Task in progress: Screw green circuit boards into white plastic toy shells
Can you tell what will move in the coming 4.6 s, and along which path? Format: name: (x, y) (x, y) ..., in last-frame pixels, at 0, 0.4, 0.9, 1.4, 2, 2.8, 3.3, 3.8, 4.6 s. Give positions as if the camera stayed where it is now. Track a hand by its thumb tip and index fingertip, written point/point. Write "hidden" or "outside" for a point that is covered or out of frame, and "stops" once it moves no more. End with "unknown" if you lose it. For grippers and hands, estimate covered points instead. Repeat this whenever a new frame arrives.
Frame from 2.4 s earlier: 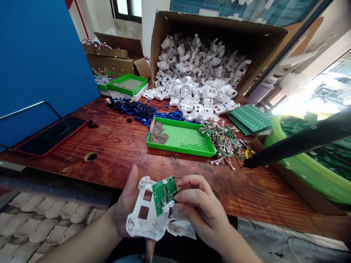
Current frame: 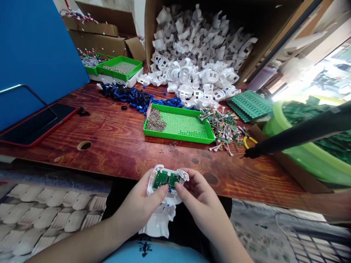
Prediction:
left hand: (169, 183)/(167, 172) (170, 186)/(168, 174) (170, 183)/(166, 171) (172, 186)/(163, 168) (176, 189)/(168, 171) (164, 196)/(170, 173) stops
right hand: (179, 183)/(180, 173) (175, 183)/(180, 182) (191, 186)/(187, 186) (182, 191)/(176, 180) (174, 195)/(170, 176) (168, 204)/(169, 177) (172, 205)/(172, 179) (169, 204)/(170, 178) (167, 199)/(167, 177)

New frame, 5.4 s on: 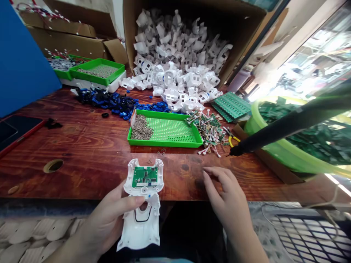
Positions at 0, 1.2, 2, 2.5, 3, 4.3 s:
white plastic toy shell: (143, 202) (136, 172) (131, 174) (146, 179) (157, 177) (163, 183)
wide green circuit board: (145, 176) (135, 156) (129, 155) (143, 159) (153, 158) (160, 164)
round blue button: hidden hidden (178, 170) (179, 178) (178, 175) (161, 189)
left hand: (148, 194)/(150, 184) (132, 176)/(141, 154) (128, 176)/(133, 156) (144, 185)/(141, 159) (157, 191)/(155, 159) (168, 197)/(161, 165)
right hand: (207, 177)/(206, 170) (155, 106)/(158, 104) (180, 169)/(176, 169) (190, 176)/(183, 179) (181, 177)/(181, 179) (193, 184)/(191, 180)

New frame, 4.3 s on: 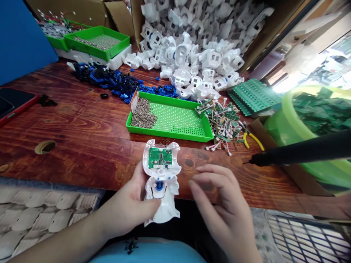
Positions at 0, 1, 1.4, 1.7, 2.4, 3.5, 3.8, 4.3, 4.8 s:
white plastic toy shell: (161, 180) (169, 173) (172, 171) stops
wide green circuit board: (160, 158) (168, 155) (171, 154) stops
round blue button: (159, 186) (167, 178) (170, 176) (167, 175) stops
narrow green circuit board with cable: hidden hidden (230, 142) (222, 165) (190, 227) (185, 249) (185, 255) outside outside
right hand: (196, 187)/(195, 182) (226, 144)/(229, 139) (229, 144)/(228, 144) (233, 179)/(233, 169) (204, 238)/(220, 216) (204, 249)/(198, 250) (193, 259)/(188, 231) outside/(189, 258) outside/(178, 256)

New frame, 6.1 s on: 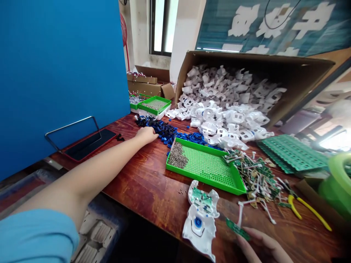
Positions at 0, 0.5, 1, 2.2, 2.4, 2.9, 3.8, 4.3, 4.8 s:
left hand: (157, 134)/(155, 132) (158, 134)/(155, 131) (155, 164)/(153, 160) outside/(196, 253) outside outside outside outside/(208, 257) outside/(206, 255)

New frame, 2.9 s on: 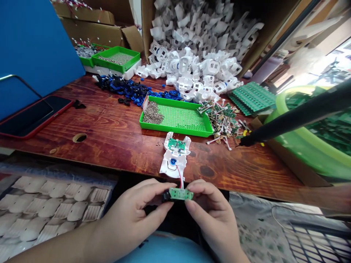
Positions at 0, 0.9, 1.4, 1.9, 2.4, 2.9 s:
narrow green circuit board with cable: (181, 194) (181, 193) (177, 190) (175, 186) (171, 180) (170, 184)
black plastic button strip: (169, 195) (172, 195) (175, 197) (174, 192) (170, 187) (169, 191)
left hand: (168, 203)/(181, 188) (173, 203)/(182, 184) (172, 193)/(179, 179) (171, 189)/(178, 178) (169, 184)/(173, 180) (166, 184)/(170, 177)
right hand: (188, 202)/(192, 192) (187, 204)/(189, 194) (185, 200)/(183, 194) (184, 199)/(184, 188) (175, 204)/(180, 181) (171, 203)/(178, 184)

